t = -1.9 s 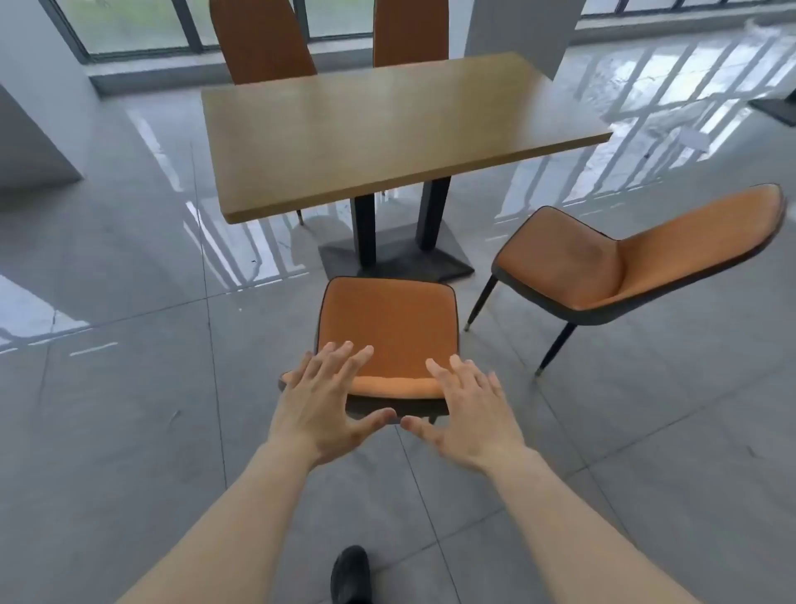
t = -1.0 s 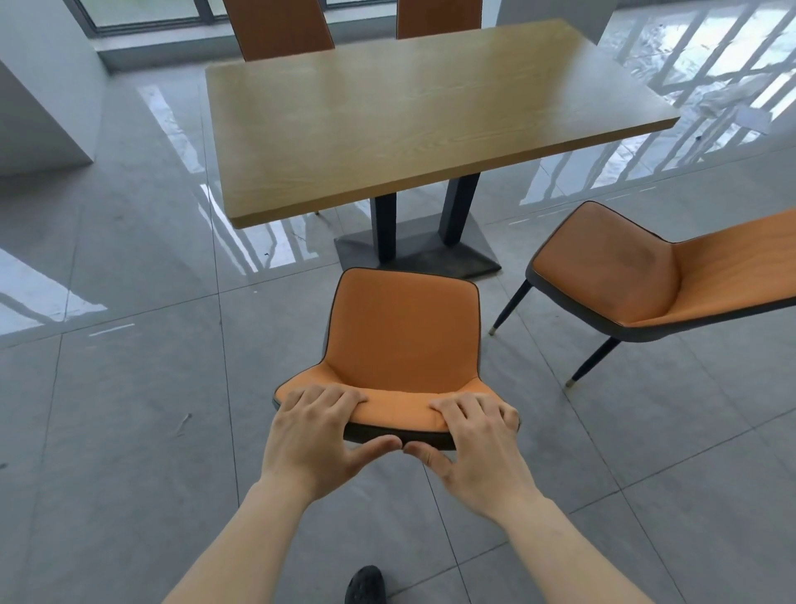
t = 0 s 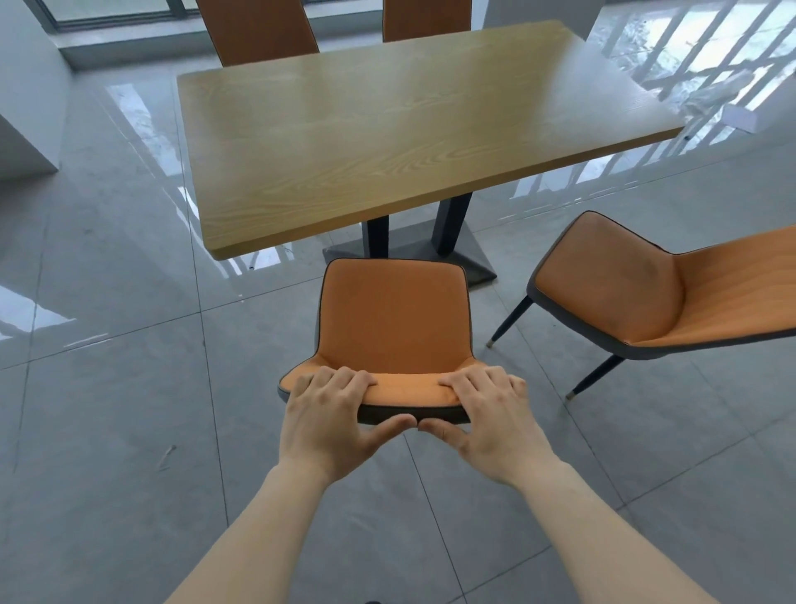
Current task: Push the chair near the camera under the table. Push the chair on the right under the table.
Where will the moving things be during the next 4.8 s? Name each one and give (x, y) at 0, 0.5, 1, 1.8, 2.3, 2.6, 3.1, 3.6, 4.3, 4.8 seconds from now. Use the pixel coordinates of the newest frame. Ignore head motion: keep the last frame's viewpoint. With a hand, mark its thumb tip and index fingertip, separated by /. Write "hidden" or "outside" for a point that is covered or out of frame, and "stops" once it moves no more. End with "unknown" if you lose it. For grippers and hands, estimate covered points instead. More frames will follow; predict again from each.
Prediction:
orange padded chair: (393, 339) (410, 339) stops
orange padded chair: (647, 293) (647, 293) (647, 293) (647, 293) (635, 284) (628, 288) (606, 280) (557, 253) (540, 246) (517, 260)
left hand: (411, 411)/(370, 388) (547, 422)/(487, 351) outside outside outside outside outside outside/(741, 204) (781, 180)/(712, 187) outside/(774, 63)
right hand: (423, 418)/(442, 383) (580, 437)/(594, 365) outside outside outside outside outside outside/(748, 187) (787, 174)/(726, 164) outside/(792, 59)

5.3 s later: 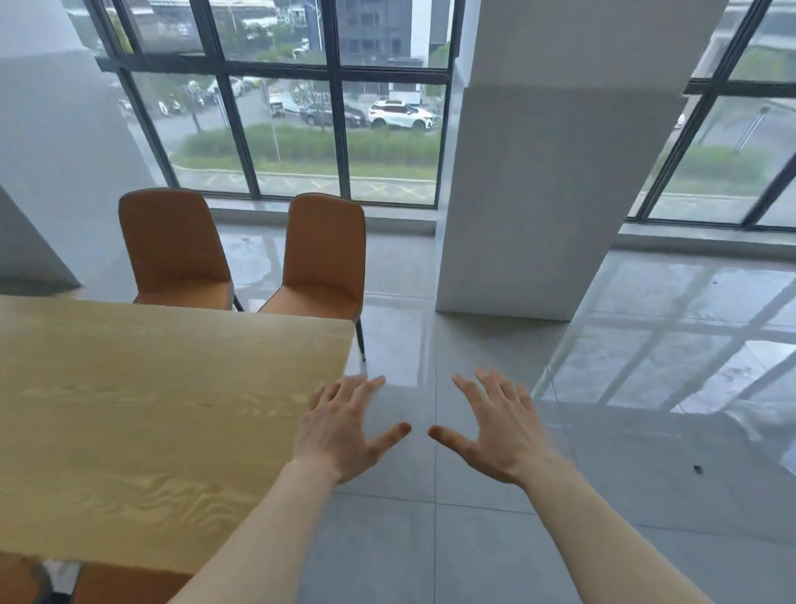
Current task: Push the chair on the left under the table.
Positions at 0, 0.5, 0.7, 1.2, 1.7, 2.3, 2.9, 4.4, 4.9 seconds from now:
orange padded chair: (321, 268) (321, 268) (321, 268) (321, 268) (321, 268) (321, 268) (321, 268) (295, 305) (285, 333)
left hand: (407, 421)/(383, 372) (415, 236)/(396, 222) (411, 203)/(393, 194) (398, 146)/(380, 142) (334, 133)/(315, 134) (271, 145)/(251, 155) (329, 177)/(329, 190) (308, 221)/(311, 238) (302, 234)/(306, 252)
right hand: (433, 424)/(457, 369) (430, 239)/(442, 219) (425, 205)/(434, 189) (409, 150)/(409, 141) (342, 132)/(335, 125) (275, 140)/(248, 145) (325, 176)/(307, 189) (303, 218)/(288, 239) (298, 231)/(281, 251)

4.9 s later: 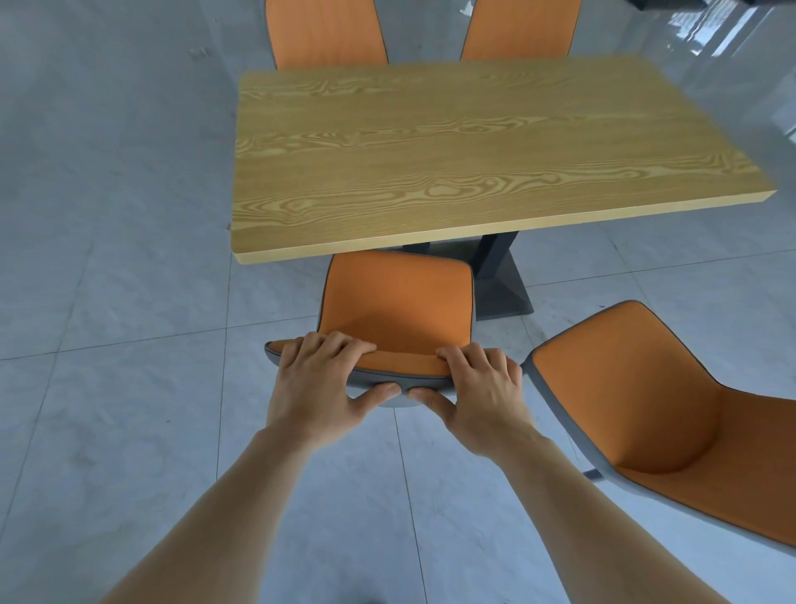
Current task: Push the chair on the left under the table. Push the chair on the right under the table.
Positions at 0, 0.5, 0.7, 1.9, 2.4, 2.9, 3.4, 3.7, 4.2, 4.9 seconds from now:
orange padded chair: (672, 411) (672, 411) (672, 411) (672, 411) (669, 413) (653, 402) (619, 361) (599, 339) (582, 319) (583, 320)
left hand: (395, 381)/(369, 350) (426, 394)/(393, 331) (547, 435)/(494, 351) outside outside outside outside outside outside/(767, 346) outside/(766, 341)
right hand: (413, 387)/(440, 356) (451, 412)/(477, 348) (580, 452)/(589, 373) outside outside outside outside outside outside outside

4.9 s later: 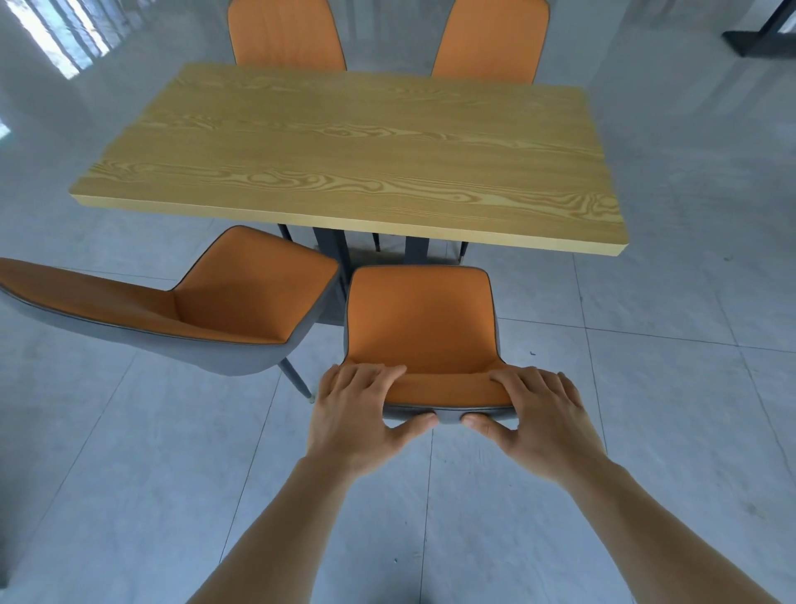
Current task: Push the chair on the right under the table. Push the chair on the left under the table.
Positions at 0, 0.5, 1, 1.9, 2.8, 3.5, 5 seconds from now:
orange padded chair: (423, 342) (417, 347) (413, 351) (451, 354) stops
left hand: (436, 415)/(407, 370) (415, 416)/(397, 384) (382, 426)/(373, 390) (144, 320)/(152, 278) outside/(35, 271) outside/(45, 313) (14, 341)/(46, 319)
right hand: (471, 414)/(492, 379) (454, 419)/(481, 386) (421, 429)/(457, 400) (213, 352)/(286, 315) (3, 306)/(104, 300) (18, 340)/(123, 324) (43, 351)/(131, 326)

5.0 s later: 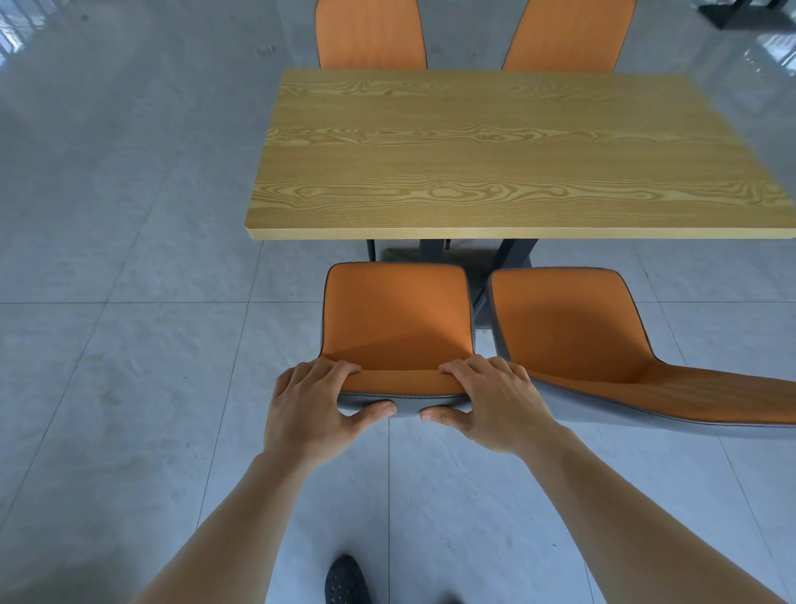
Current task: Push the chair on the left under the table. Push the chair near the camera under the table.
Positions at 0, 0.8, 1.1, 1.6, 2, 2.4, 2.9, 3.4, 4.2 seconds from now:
orange padded chair: (397, 336) (414, 43) stops
left hand: (391, 403)/(357, 372) (73, 270)/(66, 233) outside outside outside outside outside outside outside
right hand: (424, 410)/(441, 367) (124, 273)/(185, 226) outside/(68, 123) outside outside outside outside outside outside/(364, 11)

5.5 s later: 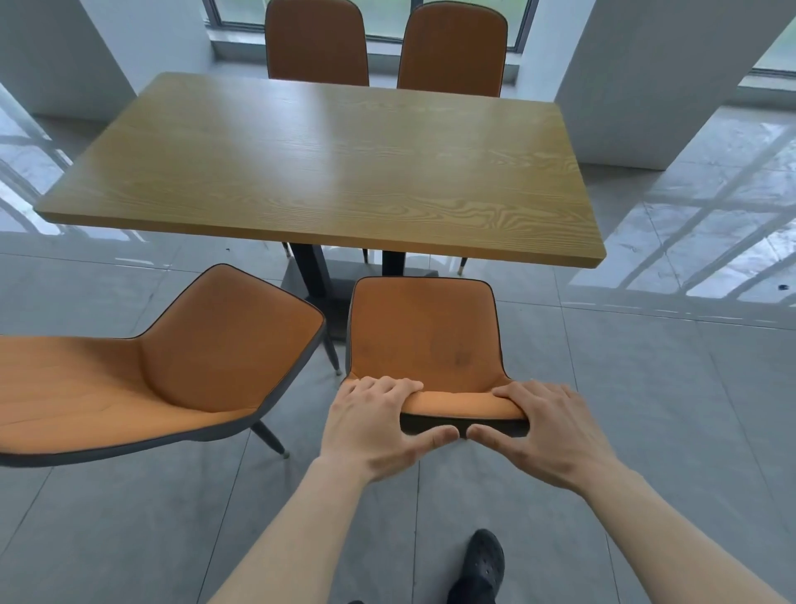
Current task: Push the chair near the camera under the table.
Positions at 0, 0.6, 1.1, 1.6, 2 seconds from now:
orange padded chair: (425, 355) (431, 360) (433, 357) (440, 357) (447, 350)
left hand: (453, 424)/(420, 382) (448, 434)/(420, 394) (451, 428)/(425, 393) (452, 430)/(425, 394) (435, 413)/(408, 350)
right hand: (472, 428)/(491, 394) (467, 433)/(497, 419) (474, 426)/(497, 403) (473, 429)/(499, 406) (472, 405)/(495, 361)

